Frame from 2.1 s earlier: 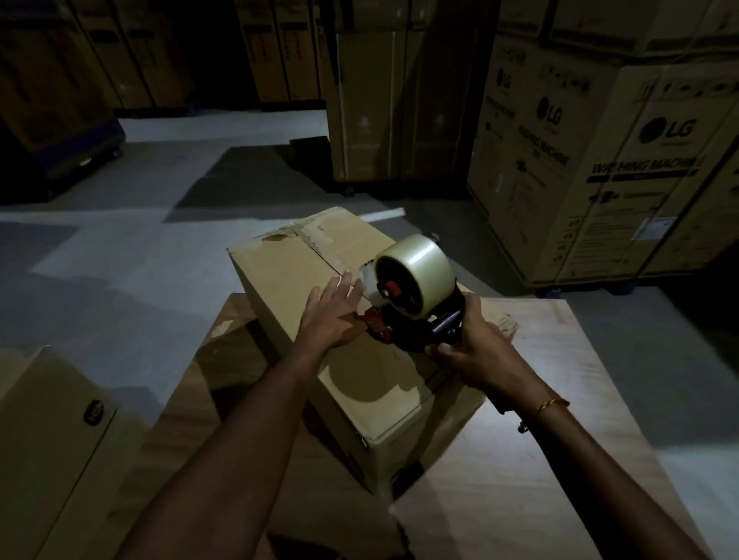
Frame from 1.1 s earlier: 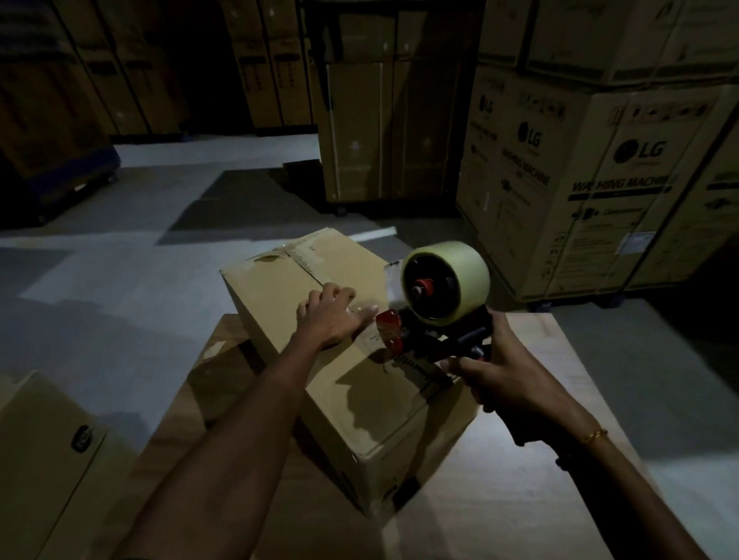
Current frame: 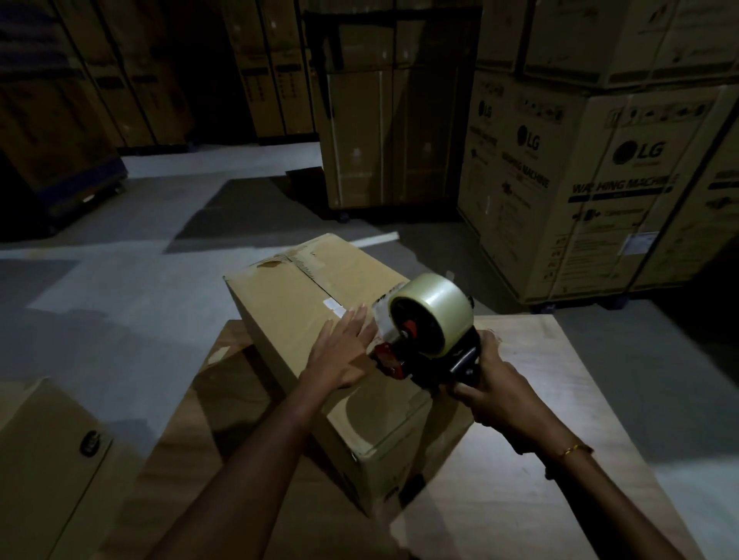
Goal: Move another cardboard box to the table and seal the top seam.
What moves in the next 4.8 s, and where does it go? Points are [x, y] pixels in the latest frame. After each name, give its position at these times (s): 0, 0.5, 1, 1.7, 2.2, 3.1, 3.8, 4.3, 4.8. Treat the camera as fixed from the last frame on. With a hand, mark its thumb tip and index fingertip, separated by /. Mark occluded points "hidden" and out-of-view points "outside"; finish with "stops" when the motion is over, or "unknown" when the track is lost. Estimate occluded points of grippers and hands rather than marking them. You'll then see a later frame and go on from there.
brown cardboard box with white label: [344, 364] [345, 359] [346, 352] [347, 350] [345, 350] [341, 344] stops
red and black tape dispenser with clear tape roll: [428, 337] [444, 352] [452, 358] [486, 393] [474, 392] [477, 389] [472, 392] [476, 417] [535, 501]
left hand: [375, 351]/[377, 316] [385, 337]/[376, 310] [392, 372]/[406, 341] [421, 399]/[435, 362] [425, 415]/[439, 381] [507, 335]/[452, 287] [489, 346]/[470, 302] [493, 394]/[472, 330] [513, 524]/[522, 432]
right hand: [446, 383]/[459, 341] [468, 402]/[482, 353] [470, 408]/[488, 361] [508, 445]/[529, 404] [501, 447]/[527, 402] [513, 422]/[526, 393] [510, 431]/[522, 389] [516, 457]/[525, 401] outside/[569, 480]

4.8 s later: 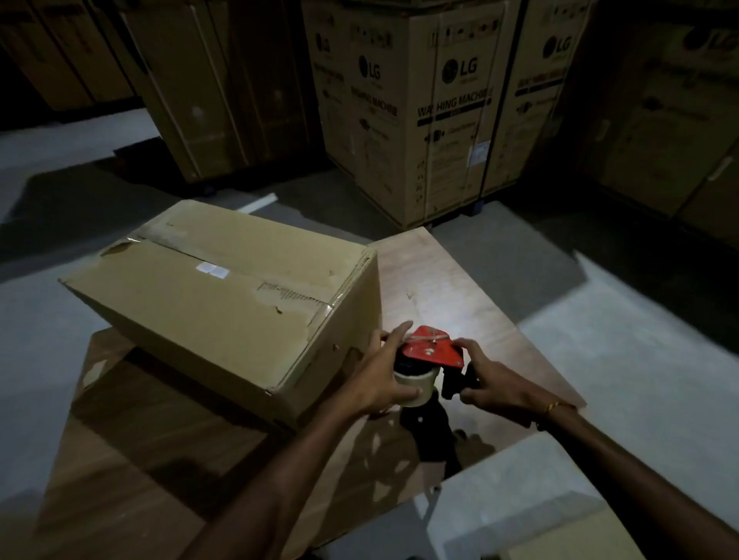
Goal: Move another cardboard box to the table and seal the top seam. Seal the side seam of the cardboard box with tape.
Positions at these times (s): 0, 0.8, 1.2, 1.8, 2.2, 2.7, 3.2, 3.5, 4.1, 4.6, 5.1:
brown cardboard box with white label: [237, 306] [237, 306] [250, 314] [246, 324] [252, 336] [268, 337] [283, 333] [281, 331] [283, 322] stops
red and black tape dispenser with clear tape roll: [428, 365] [452, 368] [438, 362] stops
left hand: [418, 390]/[410, 320] [434, 365]/[435, 319] [341, 286]/[296, 278] [314, 344]/[282, 299] [294, 367]/[280, 335] [236, 319]/[229, 296] [183, 273]/[180, 260] [149, 249]/[140, 235] [124, 233]/[131, 251] [128, 232]/[131, 252] [137, 229]/[141, 245]
right hand: [463, 395]/[451, 342] [477, 362]/[472, 350] [384, 315]/[378, 302] [320, 297]/[313, 274] [310, 324]/[310, 308] [252, 319]/[244, 302] [205, 282]/[200, 273] [207, 284]/[200, 275] [152, 248]/[156, 222] [146, 223]/[166, 232] [149, 226]/[149, 205]

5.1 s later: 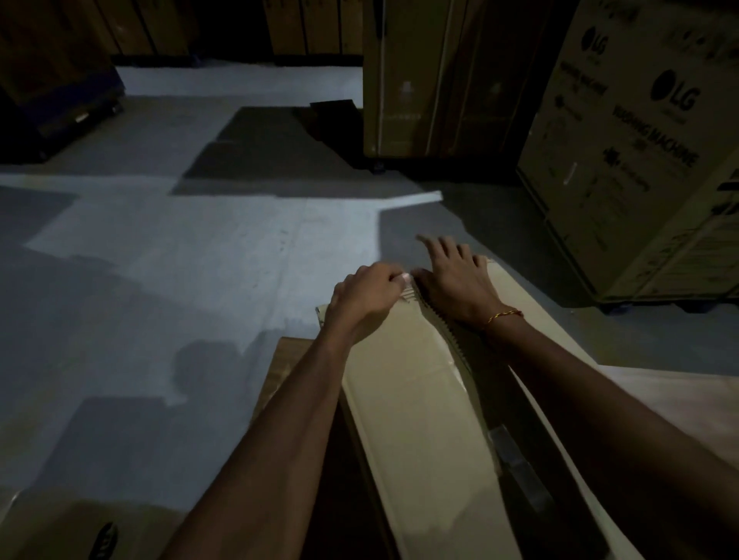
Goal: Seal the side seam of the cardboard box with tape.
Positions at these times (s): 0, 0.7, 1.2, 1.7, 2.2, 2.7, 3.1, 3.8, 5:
brown cardboard box with white label: [479, 421] [487, 435] [513, 450] [527, 505] [527, 526] [526, 501] [536, 521] outside [639, 520]
left hand: [403, 271]/[397, 292] [412, 271]/[398, 294] [422, 272]/[409, 285] [549, 467]/[500, 393] outside/[576, 515] outside/[574, 480] outside outside/[496, 503] outside
right hand: [414, 269]/[419, 237] [432, 330]/[445, 264] [551, 437]/[526, 384] outside/[630, 521] outside outside outside outside outside

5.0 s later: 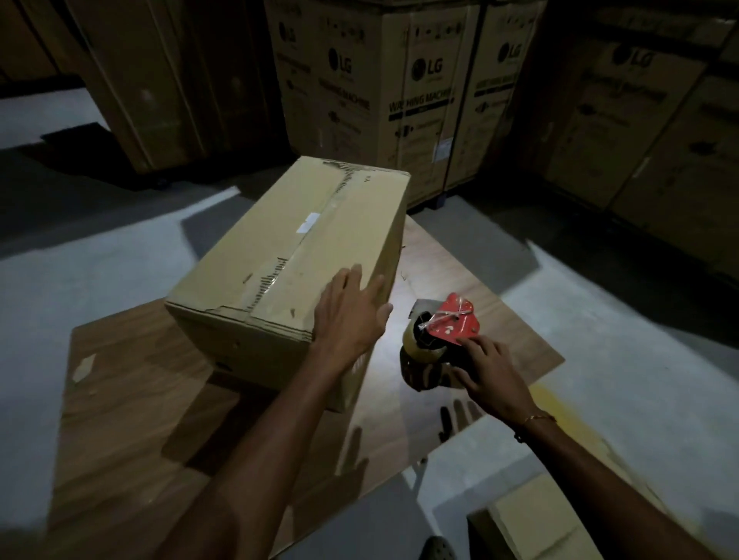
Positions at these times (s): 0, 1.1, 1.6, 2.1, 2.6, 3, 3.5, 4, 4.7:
brown cardboard box with white label: [298, 271] [320, 266] [304, 282] stops
red and black tape dispenser with clear tape roll: [445, 337] [442, 251] [351, 189] [247, 192] [256, 228] [293, 268] [280, 280] [279, 284] [288, 287]
left hand: [389, 300]/[379, 272] [382, 237]/[378, 232] [266, 210]/[302, 227] [239, 251]/[256, 262] [227, 281]/[233, 270] [169, 276]/[177, 287] [166, 277]/[168, 284] [165, 283]/[168, 289] [171, 286]/[180, 297]
right hand: [455, 370]/[458, 339] [467, 282]/[469, 236] [384, 230]/[382, 176] [274, 240]/[271, 173] [282, 277]/[284, 206] [319, 318]/[313, 257] [305, 325]/[300, 260] [305, 328]/[297, 266] [318, 327]/[303, 272]

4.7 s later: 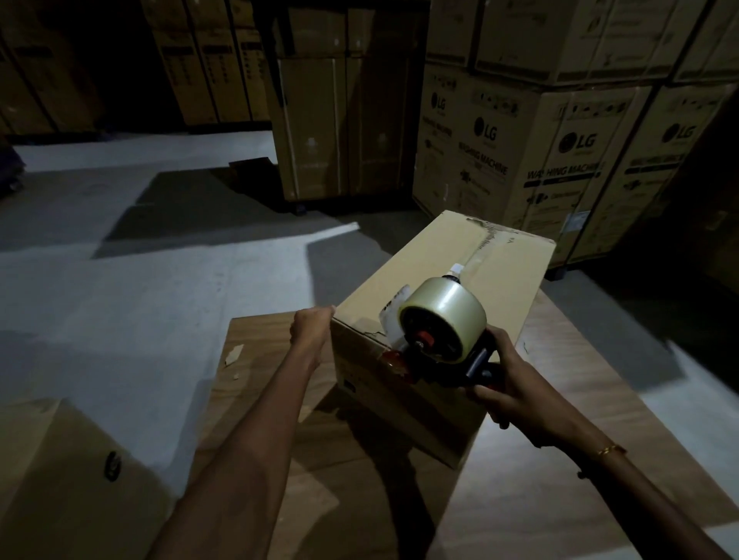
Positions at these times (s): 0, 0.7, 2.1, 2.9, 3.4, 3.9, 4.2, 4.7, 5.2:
red and black tape dispenser with clear tape roll: [441, 337] [445, 335] [481, 353] [535, 370] [517, 373] [511, 370] [513, 365] [506, 368] [526, 408]
left hand: [332, 308]/[336, 319] [370, 321]/[341, 296] [425, 378]/[388, 324] [451, 367]/[391, 326] [440, 348]/[409, 334] [586, 338]/[520, 327] [587, 331]/[531, 334] [563, 335]/[517, 335] [574, 427]/[534, 371]
right hand: [469, 386]/[469, 329] [475, 386]/[471, 331] [538, 417]/[527, 349] [609, 451]/[600, 381] [594, 445]/[577, 385] [587, 433]/[571, 377] [590, 433]/[569, 380] [581, 430]/[564, 381] [595, 470]/[577, 403]

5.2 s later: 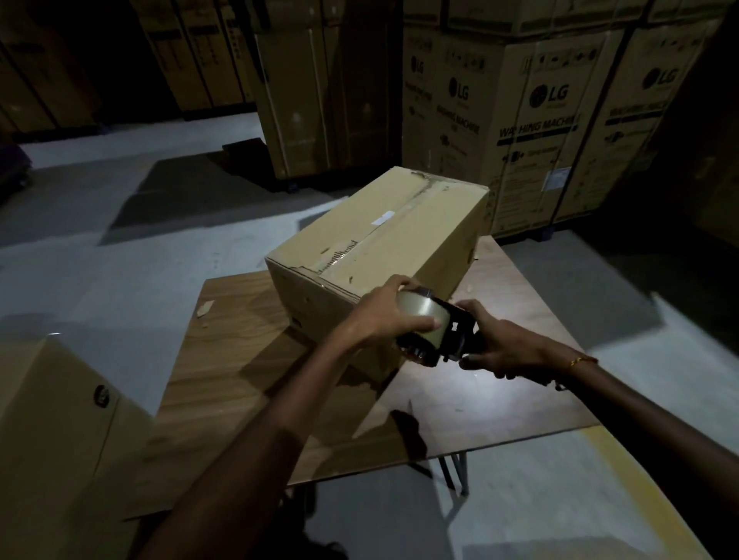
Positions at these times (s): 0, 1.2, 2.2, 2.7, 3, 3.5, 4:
red and black tape dispenser with clear tape roll: [430, 326] [470, 361] stops
left hand: [434, 322]/[416, 285] [449, 348]/[431, 310] [363, 323]/[366, 325] [360, 330]/[360, 332] [307, 299]/[314, 301] [310, 288]/[305, 287] [310, 285]/[307, 288]
right hand: [462, 361]/[452, 310] [482, 368]/[475, 343] [374, 317]/[375, 311] [368, 321]/[368, 306] [358, 306]/[359, 295] [325, 288]/[341, 286] [329, 307]/[338, 288]

